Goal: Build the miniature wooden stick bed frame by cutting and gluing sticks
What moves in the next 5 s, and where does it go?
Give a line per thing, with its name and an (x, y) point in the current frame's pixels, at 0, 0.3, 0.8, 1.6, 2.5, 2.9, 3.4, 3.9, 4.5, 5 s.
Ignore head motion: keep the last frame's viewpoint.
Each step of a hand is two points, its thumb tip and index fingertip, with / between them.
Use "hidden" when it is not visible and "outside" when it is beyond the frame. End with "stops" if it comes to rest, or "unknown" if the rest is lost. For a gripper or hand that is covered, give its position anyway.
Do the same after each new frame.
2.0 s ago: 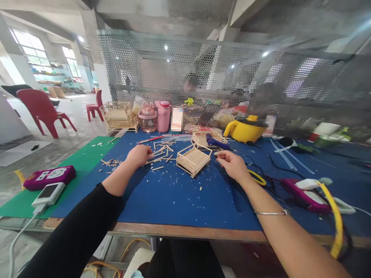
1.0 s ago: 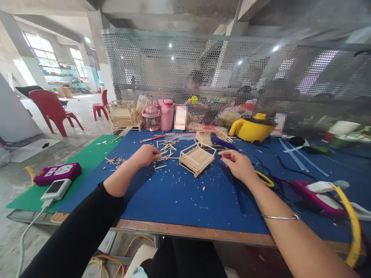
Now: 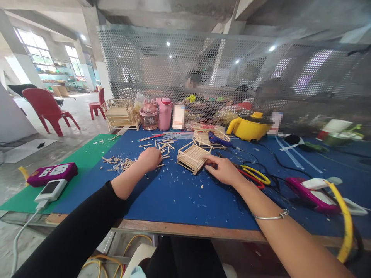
blue-handled cutting pliers: (237, 192) (237, 192) (237, 192) (237, 192) (237, 192) (237, 192) (261, 181) (276, 157) (210, 172) (224, 173)
thin wooden stick: hidden hidden (156, 146) (179, 157) (191, 170) (185, 172) (184, 168) (184, 160) (190, 161) (201, 166)
left hand: (163, 158)/(161, 154) (157, 147)/(158, 146) (159, 153)/(159, 151) (182, 163)/(181, 167) (186, 176)/(187, 180) (180, 174)/(181, 175) (179, 172)/(180, 174) (183, 162)/(182, 165) (195, 165)/(194, 175) (202, 170)/(200, 180)
right hand: (207, 167)/(200, 159) (207, 166)/(199, 160) (211, 163)/(203, 154) (218, 152)/(213, 150) (240, 169)/(241, 172) (243, 183)/(247, 185) (251, 180)/(259, 189) (302, 175)/(297, 181) (204, 201)/(202, 182) (220, 210)/(208, 167)

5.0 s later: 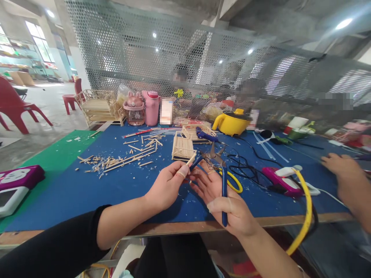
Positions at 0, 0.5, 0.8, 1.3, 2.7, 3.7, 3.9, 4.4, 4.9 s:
blue-handled cutting pliers: (213, 167) (225, 162) (207, 179) (207, 177) (204, 178) (201, 174) (203, 175) stops
thin wooden stick: (190, 161) (192, 167) (188, 163) (188, 167) (188, 169) (180, 161) stops
left hand: (191, 165)/(190, 176) (190, 172)/(193, 182) (188, 168)/(192, 172) (189, 169)/(192, 175) (190, 170)/(193, 182) (182, 165)/(187, 169) (182, 165)/(187, 168) (186, 167)/(186, 177) (184, 167)/(187, 174)
right hand: (209, 205)/(197, 161) (220, 196)/(203, 158) (223, 201)/(202, 171) (223, 199)/(201, 169) (213, 190)/(201, 172) (212, 192)/(196, 181) (215, 192)/(198, 179) (217, 191)/(198, 178) (218, 194)/(198, 176)

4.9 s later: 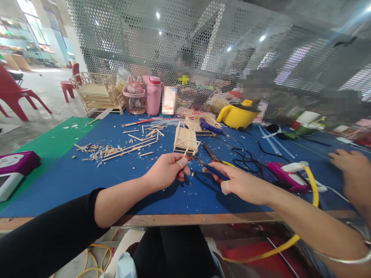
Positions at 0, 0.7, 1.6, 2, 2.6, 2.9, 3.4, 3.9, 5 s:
blue-handled cutting pliers: (209, 168) (207, 168) (205, 167) (203, 165) (211, 160) (207, 165) (207, 166) (206, 175) (206, 166)
thin wooden stick: (185, 154) (185, 153) (186, 156) (176, 154) (182, 153) (187, 154) (187, 155) (188, 161) (177, 160)
left hand: (187, 158)/(190, 166) (187, 158)/(192, 162) (186, 162)/(190, 169) (179, 159)/(183, 163) (184, 158)/(187, 165) (189, 160)/(191, 169) (191, 160)/(192, 168) (191, 157)/(188, 177) (179, 156)/(181, 162)
right hand: (223, 187)/(201, 169) (224, 185)/(204, 164) (222, 185)/(202, 164) (222, 171)/(210, 151) (231, 178)/(214, 154) (225, 183)/(205, 159) (221, 182)/(200, 163) (217, 186)/(200, 169) (223, 179)/(212, 157)

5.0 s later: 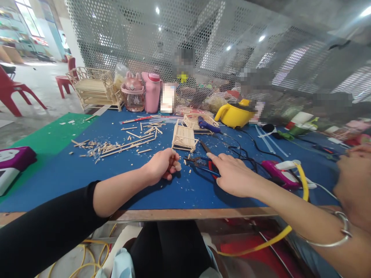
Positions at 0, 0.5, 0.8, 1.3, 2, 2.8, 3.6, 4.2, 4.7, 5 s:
blue-handled cutting pliers: (203, 164) (210, 159) stops
thin wooden stick: (176, 157) (179, 155) (175, 158) (174, 156) (177, 153) (181, 151) stops
short wooden stick piece: hidden hidden hidden (178, 163) (180, 162) (192, 146) (193, 141) (196, 144) (196, 144) hidden
left hand: (177, 153)/(179, 159) (184, 157)/(184, 167) (176, 144)/(167, 159) (164, 156)/(164, 160) (179, 159)/(180, 162) (175, 144)/(180, 128) (192, 141)/(203, 131) (192, 141)/(205, 130) (187, 142)/(205, 130) (180, 129)/(184, 123)
right hand: (220, 176)/(209, 154) (227, 169)/(212, 143) (228, 170)/(219, 142) (223, 168)/(221, 154) (208, 156)/(212, 152) (196, 145)/(193, 146) (195, 145)/(197, 150) (197, 148)/(199, 133) (201, 149)/(199, 133) (208, 139)/(207, 134)

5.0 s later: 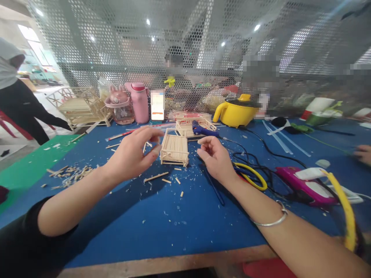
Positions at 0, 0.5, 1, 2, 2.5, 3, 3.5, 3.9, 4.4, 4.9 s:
blue-handled cutting pliers: (212, 184) (212, 184) (212, 184) (226, 188) (197, 197) (191, 194) (193, 192) (192, 189) (191, 185) (180, 192)
short wooden stick piece: hidden hidden hidden (170, 161) (167, 157) (171, 162) (176, 165) (177, 166) (176, 167) (165, 163)
left hand: (158, 146)/(163, 136) (161, 166)/(164, 165) unknown
right hand: (199, 150)/(198, 144) (207, 183)/(219, 174) (211, 186)/(219, 184) (238, 221)/(215, 175) (216, 239)/(193, 177) (209, 235)/(189, 179) (199, 224)/(187, 186) (192, 203)/(182, 190) (196, 210)/(190, 207) (192, 226)/(183, 221)

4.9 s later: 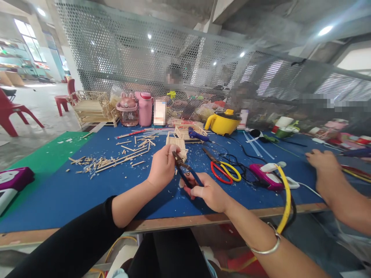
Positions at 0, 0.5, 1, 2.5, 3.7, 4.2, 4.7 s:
blue-handled cutting pliers: (185, 171) (203, 172) (200, 176) (200, 172) (197, 165) (201, 173) (196, 172)
short wooden stick piece: (174, 154) (175, 168) (170, 166) (183, 159) (185, 157) stops
left hand: (174, 145)/(180, 153) (171, 169)/(176, 169) (167, 165)/(171, 166) (183, 159)/(182, 167) (185, 157)/(186, 166) (189, 159)/(190, 160) (187, 156)/(190, 166)
right hand: (192, 193)/(187, 190) (213, 183)/(206, 171) (221, 188)/(206, 163) (211, 191)/(195, 169) (207, 187)/(199, 161) (203, 185)/(192, 167) (201, 189)/(190, 180)

